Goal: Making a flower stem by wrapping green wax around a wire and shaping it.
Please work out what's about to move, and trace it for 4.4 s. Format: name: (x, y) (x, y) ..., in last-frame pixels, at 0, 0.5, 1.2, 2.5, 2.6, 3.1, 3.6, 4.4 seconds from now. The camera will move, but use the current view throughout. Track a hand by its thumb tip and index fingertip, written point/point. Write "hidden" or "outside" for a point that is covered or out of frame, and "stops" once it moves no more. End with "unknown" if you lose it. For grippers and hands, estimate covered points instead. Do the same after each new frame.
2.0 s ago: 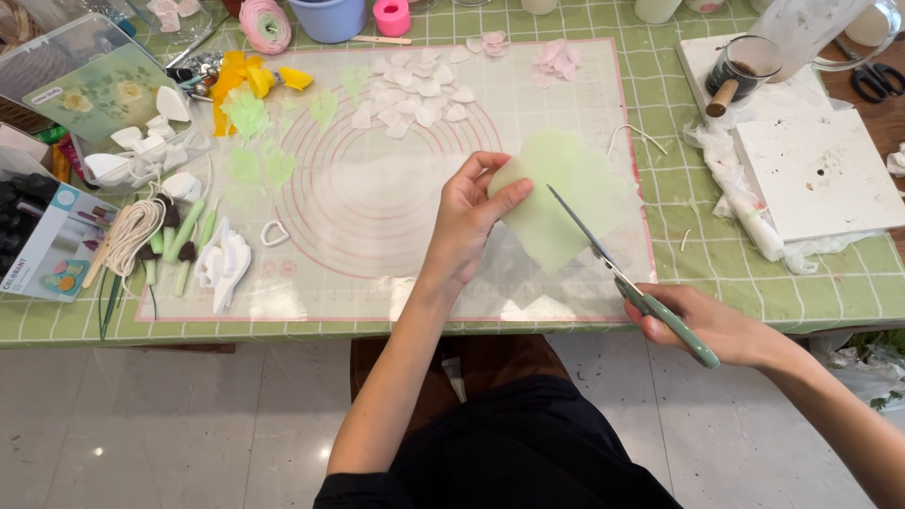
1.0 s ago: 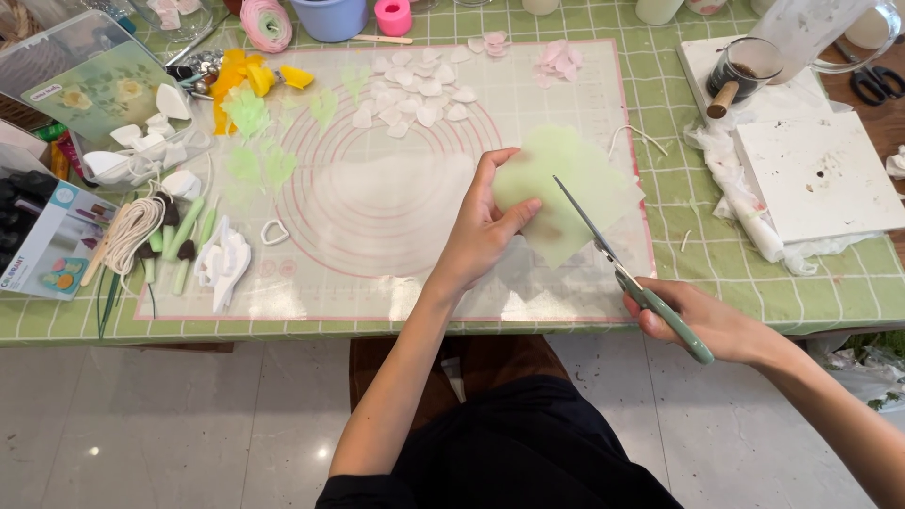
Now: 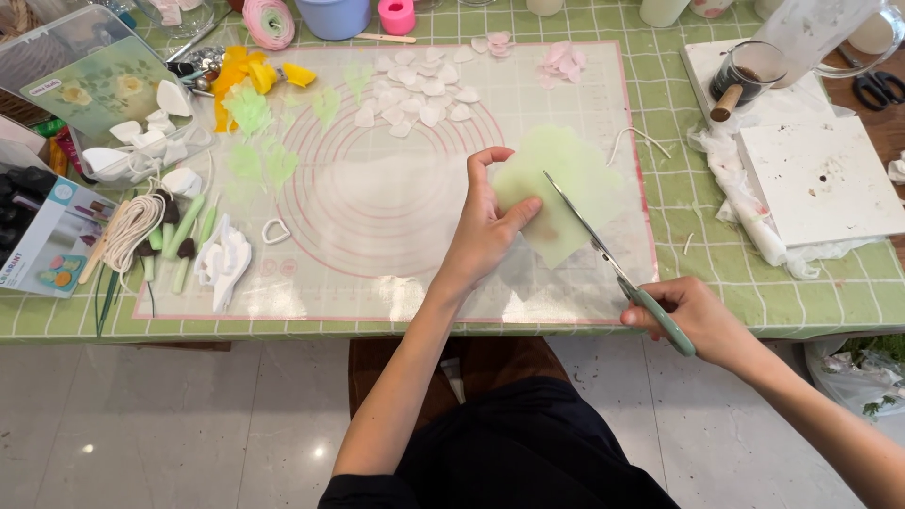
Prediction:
green-handled scissors: (618, 271) (616, 271) (624, 261) (685, 227) (709, 239) (720, 258) stops
light green wax sheet: (552, 194) (550, 196) (551, 189) (531, 122) (534, 143) stops
light green wax strip: hidden hidden hidden (559, 227) (559, 227) (571, 235) (544, 265) (566, 279)
thin white string-like wire: (633, 130) (633, 130) (633, 130) (633, 130) (633, 130) (633, 130) (644, 140) (582, 276)
left hand: (538, 200)/(513, 155) (537, 205)/(512, 165) (541, 190)/(517, 160) (524, 111)/(515, 90) (529, 137)/(507, 99) (545, 239)/(561, 196) (548, 237)/(555, 240) (561, 304)/(557, 284)
right hand: (622, 317)/(628, 322) (626, 311)/(639, 330) (658, 286)/(643, 330) (673, 264)/(701, 285) (699, 281)/(756, 289) (682, 208)/(680, 187) (637, 152)/(633, 148) (596, 287)/(578, 277)

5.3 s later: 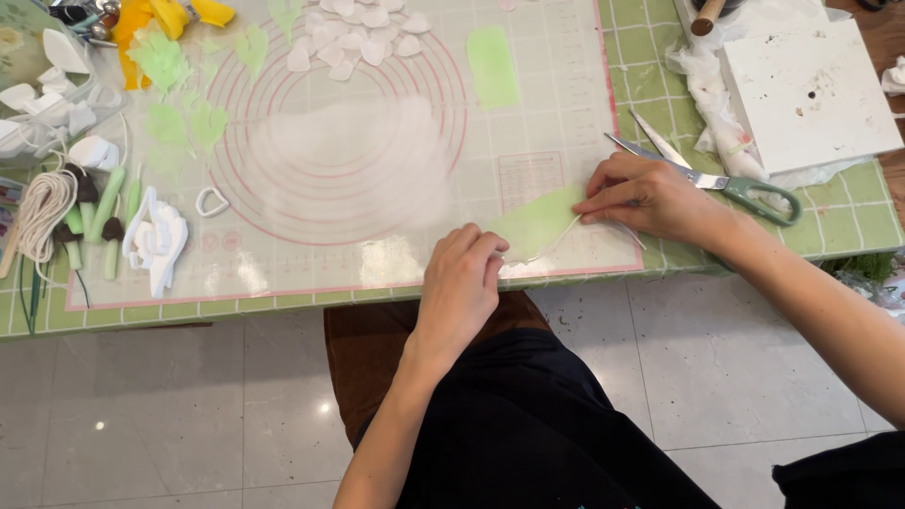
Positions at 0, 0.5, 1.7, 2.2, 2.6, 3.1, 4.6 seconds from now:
light green wax strip: (537, 223) (565, 206) (566, 224) (562, 217) (565, 217) (560, 215) (561, 210)
thin white string-like wire: (568, 229) (578, 215) (578, 213) (566, 237) (567, 238) (554, 237) (544, 232)
left hand: (501, 259)/(505, 248) (565, 254)/(555, 230) (557, 259)/(552, 216) (557, 246)/(556, 244) (543, 243)/(548, 233) (534, 238)/(541, 229) (532, 228)/(523, 223)
right hand: (597, 221)/(576, 209) (598, 211)/(583, 195) (594, 216)/(573, 203) (583, 258)/(572, 231) (602, 248)/(585, 232) (582, 249)/(570, 233) (570, 245)/(555, 227)

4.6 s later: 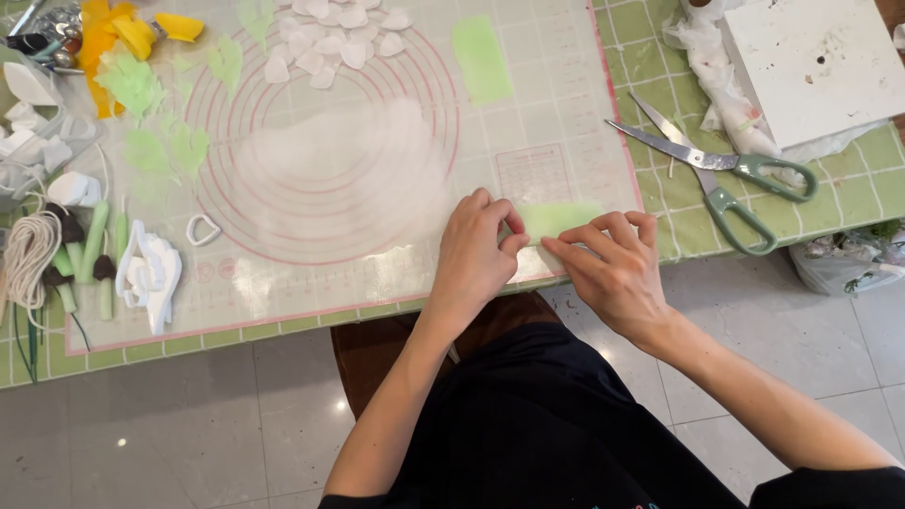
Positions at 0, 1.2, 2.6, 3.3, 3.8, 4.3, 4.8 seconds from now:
light green wax strip: (552, 221) (538, 225) (540, 224) (523, 228) stops
thin white string-like wire: (536, 245) (537, 250) (533, 244) (519, 249) stops
left hand: (523, 241)/(513, 237) (512, 245)/(518, 250) (528, 241)/(507, 242) (501, 243)/(502, 244) stops
right hand: (564, 257)/(546, 240) (553, 244)/(555, 240) (567, 246)/(555, 238) (554, 250)/(542, 244) (555, 251)/(536, 234) (541, 242)/(537, 239) (534, 242)/(539, 238)

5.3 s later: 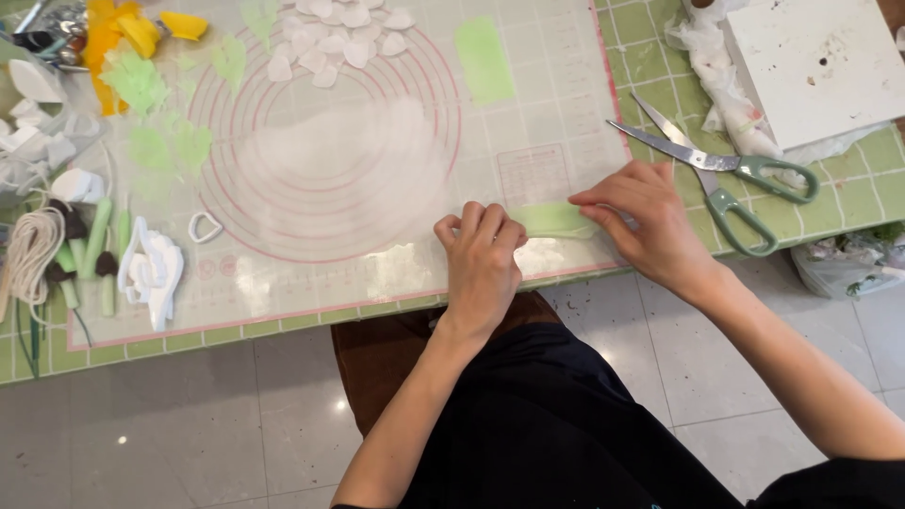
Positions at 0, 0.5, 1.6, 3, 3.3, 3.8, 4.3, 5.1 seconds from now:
light green wax strip: (549, 219) (547, 222) (551, 220) (546, 222) (557, 220) (573, 214) stops
thin white string-like wire: (552, 236) (546, 240) (552, 237) (543, 244) (556, 235) (573, 232) stops
left hand: (509, 244)/(521, 243) (520, 238)/(522, 243) (541, 238)/(527, 242) (540, 245)/(529, 245) (534, 234)/(537, 239) (563, 232)/(559, 232) stops
right hand: (586, 214)/(579, 201) (583, 243)/(568, 234) (569, 241)/(568, 232) (556, 241)/(561, 240) (579, 246)/(571, 218) (591, 240)/(593, 232) (598, 239)/(589, 230) (593, 233)/(589, 228)

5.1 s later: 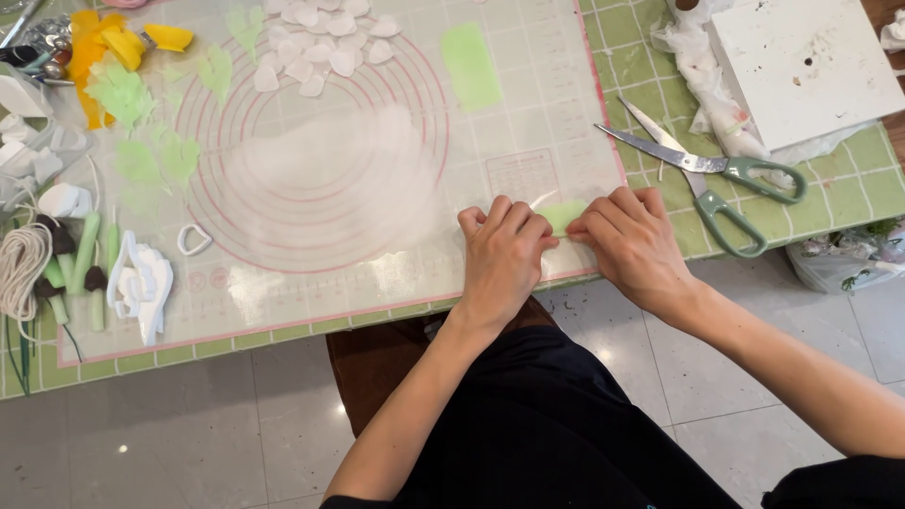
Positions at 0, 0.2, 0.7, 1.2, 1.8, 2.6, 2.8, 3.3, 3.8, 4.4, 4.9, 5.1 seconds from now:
light green wax strip: (560, 218) (558, 221) (546, 223) (545, 221) (532, 225) (535, 225) (540, 223) (549, 223) (556, 222) (545, 223) stops
thin white string-like wire: (560, 236) (558, 236) (548, 239) (546, 235) (533, 238) (535, 238) (541, 236) (549, 236) (557, 235) (546, 236) stops
left hand: (556, 238)/(547, 238) (543, 232)/(544, 235) (537, 242)/(528, 240) (528, 231)/(525, 231) (511, 228)/(511, 233) (513, 240)/(520, 226) (530, 244)/(531, 247) (519, 239)/(530, 237) (536, 233)/(539, 240) (528, 237)/(536, 241) (528, 232)/(535, 229) (531, 236)/(522, 238)
right hand: (583, 236)/(578, 231) (576, 243)/(563, 221) (581, 238)/(565, 228) (573, 230)/(568, 229) (555, 242)/(555, 235) (553, 239)/(557, 232) (558, 241)/(557, 232) (588, 238)/(581, 229) (588, 237)/(581, 219) (588, 248)/(558, 234) (565, 234)/(557, 225) (570, 246)/(552, 234)

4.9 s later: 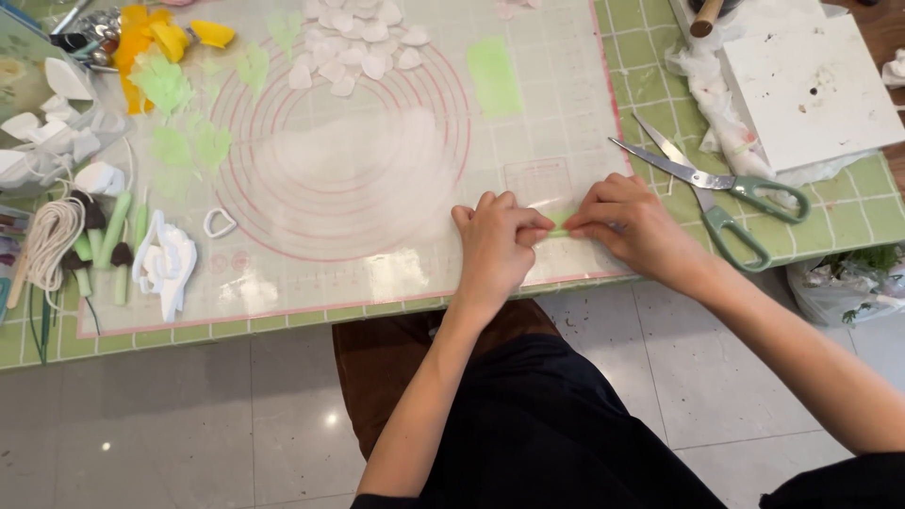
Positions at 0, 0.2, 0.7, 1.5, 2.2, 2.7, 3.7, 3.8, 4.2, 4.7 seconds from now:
thin white string-like wire: (557, 230) (554, 235) (552, 232) (544, 235) (564, 232) (573, 231) (551, 225) (551, 223) (546, 220) (544, 216)
left hand: (542, 232)/(549, 229) (545, 236)/(536, 237) (540, 236)/(533, 237) (509, 242)/(520, 243) (526, 237)/(536, 237) (556, 233)/(558, 235) (545, 266)/(535, 225) (543, 265)/(533, 222) (542, 250)/(529, 214) (543, 240)/(525, 205)
right hand: (578, 235)/(571, 226) (583, 247)/(566, 234) (579, 234)/(567, 229) (577, 234)/(561, 231) (595, 244)/(588, 211) (601, 229)/(599, 226) (563, 264)/(557, 222) (563, 261)/(556, 219) (558, 253)/(554, 211) (556, 248)/(551, 201)

